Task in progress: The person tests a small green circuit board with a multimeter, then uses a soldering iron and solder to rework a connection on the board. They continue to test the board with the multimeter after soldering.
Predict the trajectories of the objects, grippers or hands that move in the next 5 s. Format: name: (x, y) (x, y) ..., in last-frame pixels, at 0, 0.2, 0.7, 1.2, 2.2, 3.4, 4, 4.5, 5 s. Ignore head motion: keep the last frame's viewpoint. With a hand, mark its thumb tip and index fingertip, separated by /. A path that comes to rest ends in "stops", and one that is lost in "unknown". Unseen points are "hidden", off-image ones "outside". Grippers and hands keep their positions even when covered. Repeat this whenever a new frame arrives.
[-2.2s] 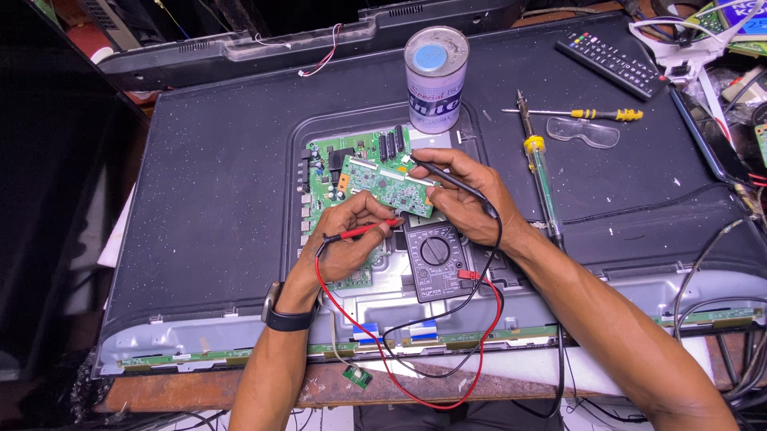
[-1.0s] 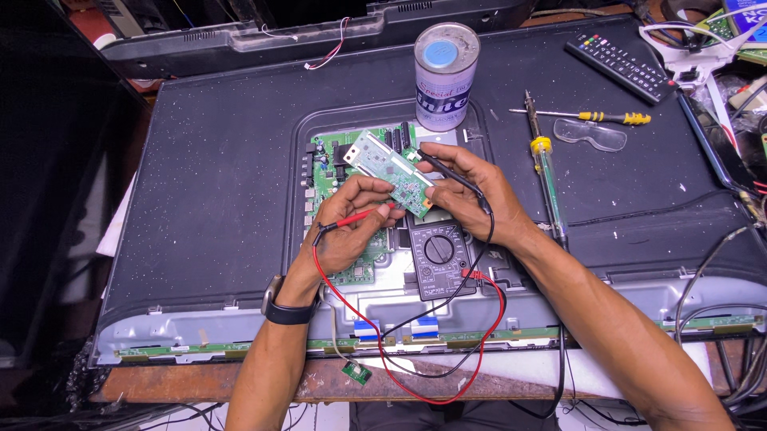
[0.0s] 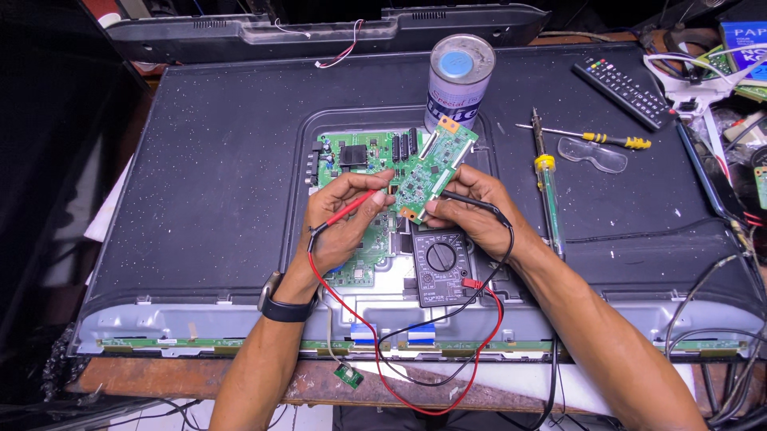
small green circuit board: (433, 169) (439, 161) (443, 159) (439, 161) (436, 168) (400, 177) (407, 181) stops
red multimeter probe: (349, 208) (351, 205) (341, 200) (348, 198) (366, 211) stops
left hand: (385, 195)/(387, 183) (381, 194)/(382, 167) (366, 182)/(371, 152) (369, 185)/(374, 166) (391, 202)/(398, 187) (390, 204)/(396, 195) stops
right hand: (423, 204)/(425, 188) (426, 197)/(429, 181) (429, 192)/(433, 179) (425, 195)/(430, 182) (419, 204)/(423, 188) (440, 191)/(431, 168) (429, 212)/(423, 197) (429, 205)/(424, 193) (429, 205)/(423, 193)

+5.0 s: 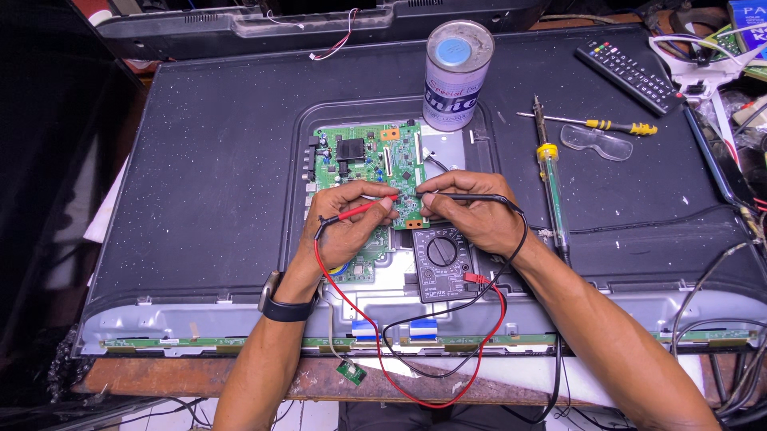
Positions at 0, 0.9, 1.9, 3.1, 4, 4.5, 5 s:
small green circuit board: (405, 177) (405, 179) (406, 182) (410, 185) (412, 184) (443, 150) (449, 148)
red multimeter probe: (360, 210) (360, 210) (362, 211) (366, 213) (368, 218) (398, 183) (403, 178)
black multimeter probe: (466, 196) (465, 197) (468, 194) (470, 191) (471, 187) (501, 160) (504, 160)
left hand: (390, 202)/(397, 189) (390, 205)/(396, 194) (390, 205)/(397, 195) (393, 208)/(399, 200) (397, 208)/(401, 197) (429, 176)/(434, 166) (431, 172)/(439, 165)
right hand: (428, 199)/(422, 187) (426, 199)/(420, 187) (431, 195)/(423, 184) (431, 198)/(425, 191) (430, 197)/(424, 189) (459, 167)/(453, 157) (463, 164)/(456, 154)

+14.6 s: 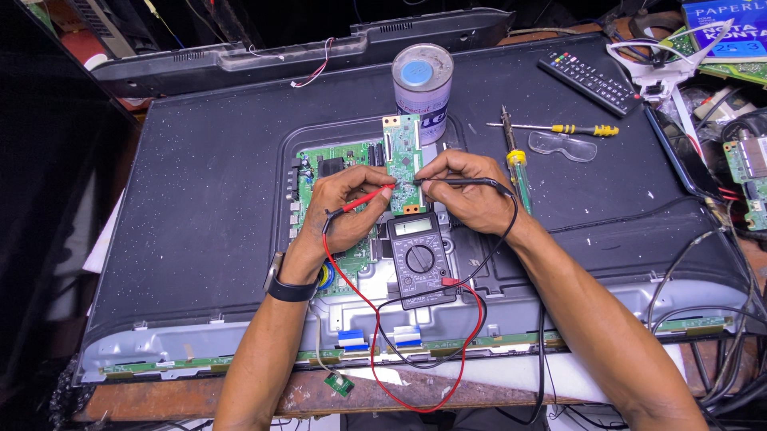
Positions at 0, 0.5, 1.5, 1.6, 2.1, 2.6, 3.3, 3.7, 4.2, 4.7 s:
small green circuit board: (404, 164) (404, 165) (392, 179) (389, 182) (383, 180) (343, 164) (378, 198) (376, 198) (378, 200) (390, 212)
red multimeter probe: (362, 200) (364, 201) (338, 220) (333, 220) (325, 221) (293, 216) (317, 228) (314, 227) (319, 225) (332, 230)
black multimeter probe: (459, 181) (459, 182) (474, 185) (483, 182) (503, 181) (488, 186) (478, 198) stops
soldering iron with yellow collar: (519, 172) (519, 172) (519, 172) (519, 172) (519, 172) (519, 172) (490, 193) (525, 179) (432, 226) (438, 230)
left hand: (388, 188)/(393, 179) (388, 189)/(393, 181) (376, 202)/(381, 182) (372, 206)/(377, 188) (365, 203)/(370, 185) (329, 189)/(333, 177) (357, 216)/(367, 208) (356, 215)/(364, 208) (359, 216)/(364, 208) (371, 225)/(378, 199)
right hand: (428, 183)/(422, 172) (429, 185)/(422, 174) (448, 186)/(435, 180) (463, 182)/(452, 175) (513, 174)/(493, 172) (511, 195)/(465, 173) (508, 197)/(536, 185) (557, 171)/(581, 139) (518, 194)/(517, 179) (504, 229)/(507, 213)

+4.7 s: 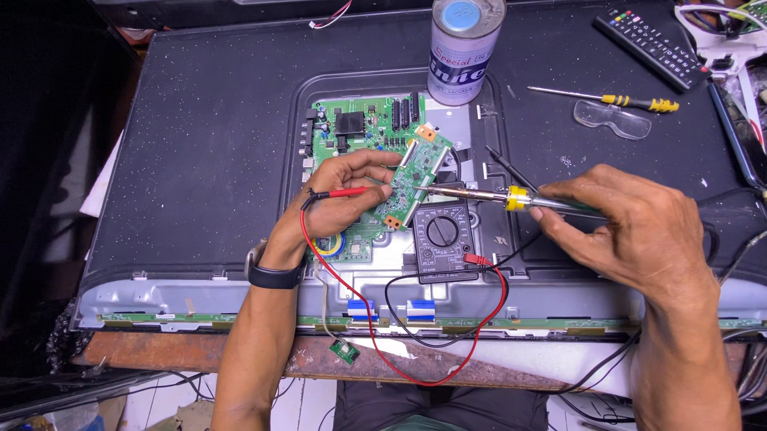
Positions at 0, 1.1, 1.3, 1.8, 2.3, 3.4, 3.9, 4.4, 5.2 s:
right hand: (543, 207)/(548, 190) (530, 213)/(535, 196) stops

